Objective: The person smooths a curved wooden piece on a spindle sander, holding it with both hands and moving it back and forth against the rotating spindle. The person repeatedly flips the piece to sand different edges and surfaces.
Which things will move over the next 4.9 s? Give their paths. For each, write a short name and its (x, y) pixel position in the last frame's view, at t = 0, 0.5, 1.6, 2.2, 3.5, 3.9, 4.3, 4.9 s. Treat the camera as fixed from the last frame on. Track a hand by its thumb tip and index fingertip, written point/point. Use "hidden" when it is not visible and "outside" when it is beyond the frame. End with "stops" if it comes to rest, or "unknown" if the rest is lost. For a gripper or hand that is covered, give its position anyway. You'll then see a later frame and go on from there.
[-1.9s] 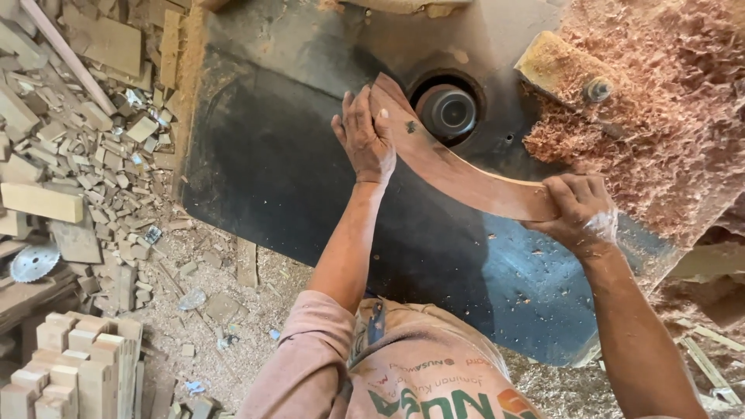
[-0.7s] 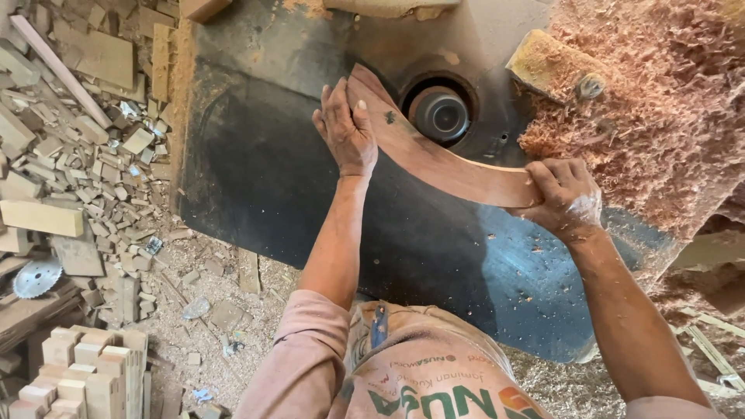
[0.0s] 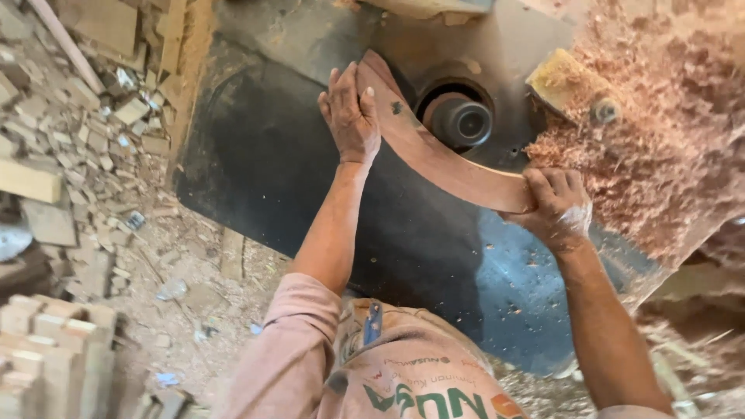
curved wooden piece: (431, 157) (415, 165) (429, 190) (433, 186) (438, 170) (435, 167) (433, 163) (429, 159)
left hand: (368, 91)/(355, 67) (349, 90)/(336, 66) (365, 120)/(354, 97) (369, 115)/(360, 91) (376, 100)/(367, 76) (373, 97)/(365, 73) (373, 94)/(365, 70) (370, 90)/(359, 65)
right hand: (504, 195)/(527, 174) (479, 206)/(501, 181) (496, 233)/(520, 209) (496, 233)/(525, 206) (502, 224)/(532, 192) (502, 225)/(533, 189) (501, 219)/(532, 185) (500, 208)/(532, 181)

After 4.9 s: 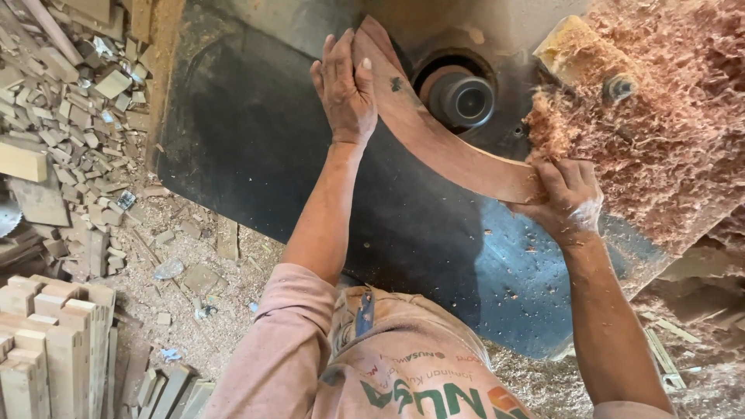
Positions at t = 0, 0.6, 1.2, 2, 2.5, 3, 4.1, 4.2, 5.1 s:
curved wooden piece: (430, 142) (422, 134) (417, 130) (404, 119) (411, 190) (429, 248) (496, 321) (499, 330) (516, 330)
clump of reddish wood shavings: (549, 126) (549, 126) (549, 126) (549, 126) (530, 113) (704, 247) hidden hidden hidden
left hand: (364, 64)/(351, 36) (358, 59)/(345, 30) (353, 54)/(339, 25) (337, 43)/(324, 13) (344, 120)/(328, 85) (356, 186)/(338, 153) (392, 308)/(383, 274) (393, 330)/(395, 313) (390, 354)/(406, 343)
right hand: (504, 194)/(540, 165) (505, 188)/(535, 161) (506, 179)/(529, 158) (496, 170)/(519, 147) (525, 136)/(552, 105) (689, 234)/(695, 243) (558, 323)/(591, 335) (558, 339)/(590, 352) (445, 350)/(465, 345)

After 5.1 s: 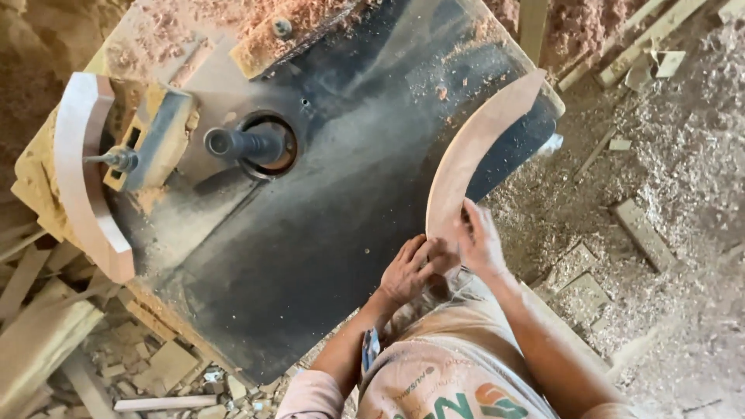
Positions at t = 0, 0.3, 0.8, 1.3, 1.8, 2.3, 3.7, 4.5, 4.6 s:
curved wooden piece: (466, 149) (469, 149) (473, 153) (471, 156) (456, 161) (422, 175) (347, 226) (342, 176) (339, 176)
left hand: (448, 274)/(442, 255) (444, 271)/(445, 252) (440, 285)/(437, 250) (438, 275)/(443, 248) (431, 282)/(420, 241) (384, 279)/(372, 251) (296, 274)/(272, 295) (279, 206)/(262, 211) (277, 205)/(260, 210)
right hand: (461, 222)/(466, 202) (461, 301)/(464, 299) (448, 267)/(447, 256) (456, 276)/(454, 264) (454, 263)/(454, 245) (456, 175)/(455, 134) (402, 197)/(367, 172) (403, 141)/(379, 105) (401, 143)/(377, 106)

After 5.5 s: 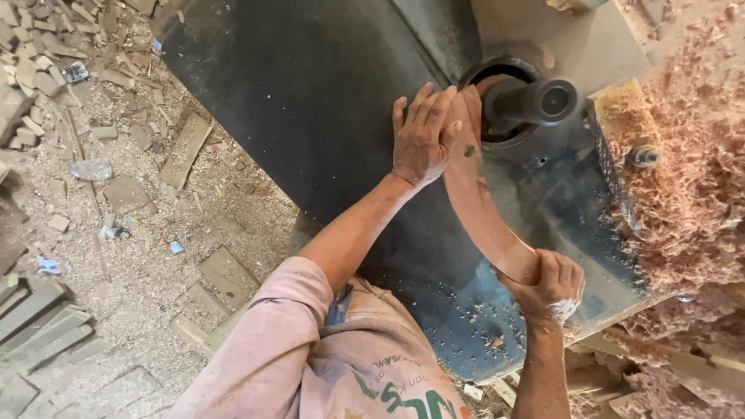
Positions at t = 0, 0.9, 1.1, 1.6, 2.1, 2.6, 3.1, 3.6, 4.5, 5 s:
curved wooden piece: (473, 200) (480, 187) (480, 184) (480, 201) (481, 196) (484, 189) (486, 183) (488, 178) (488, 186) (489, 185)
left hand: (461, 124)/(454, 88) (468, 105)/(461, 74) (468, 103)/(461, 72) (465, 119)/(459, 89) (469, 112)/(463, 82) (472, 107)/(464, 77) (474, 102)/(466, 71) (474, 96)/(467, 64) (476, 103)/(468, 73) (477, 101)/(468, 70)
right hand: (497, 267)/(539, 252) (502, 251)/(544, 246) (502, 250)/(546, 242) (501, 262)/(545, 254) (508, 254)/(547, 251) (507, 254)/(550, 245) (509, 247)/(552, 238) (511, 243)/(556, 234) (509, 256)/(553, 244) (512, 247)/(557, 241)

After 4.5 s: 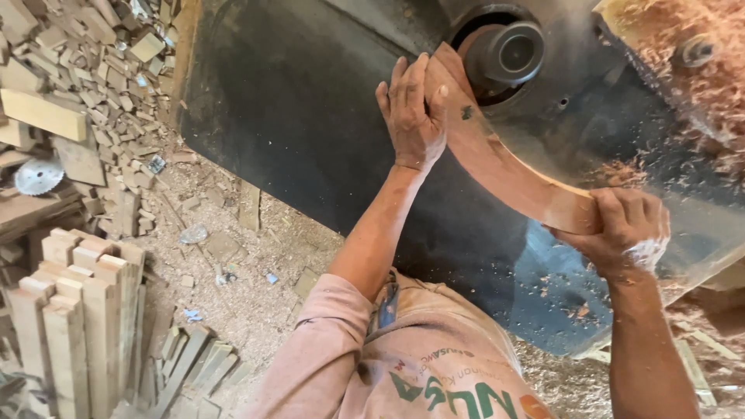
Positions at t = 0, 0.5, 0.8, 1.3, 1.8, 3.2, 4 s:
curved wooden piece: (491, 163) (493, 161) (493, 158) (491, 152) (493, 150) (496, 151) (492, 140)
left hand: (442, 88)/(426, 60) (444, 84)/(426, 55) (442, 80)/(424, 51) (441, 75)/(422, 46) (441, 73)/(422, 41) (445, 73)/(424, 43) (441, 62)/(422, 32)
right hand: (546, 226)/(596, 199) (548, 216)/(599, 195) (548, 214)/(597, 190) (551, 200)/(597, 183) (553, 197)/(599, 183) (556, 205)/(604, 180) (559, 190)/(606, 174)

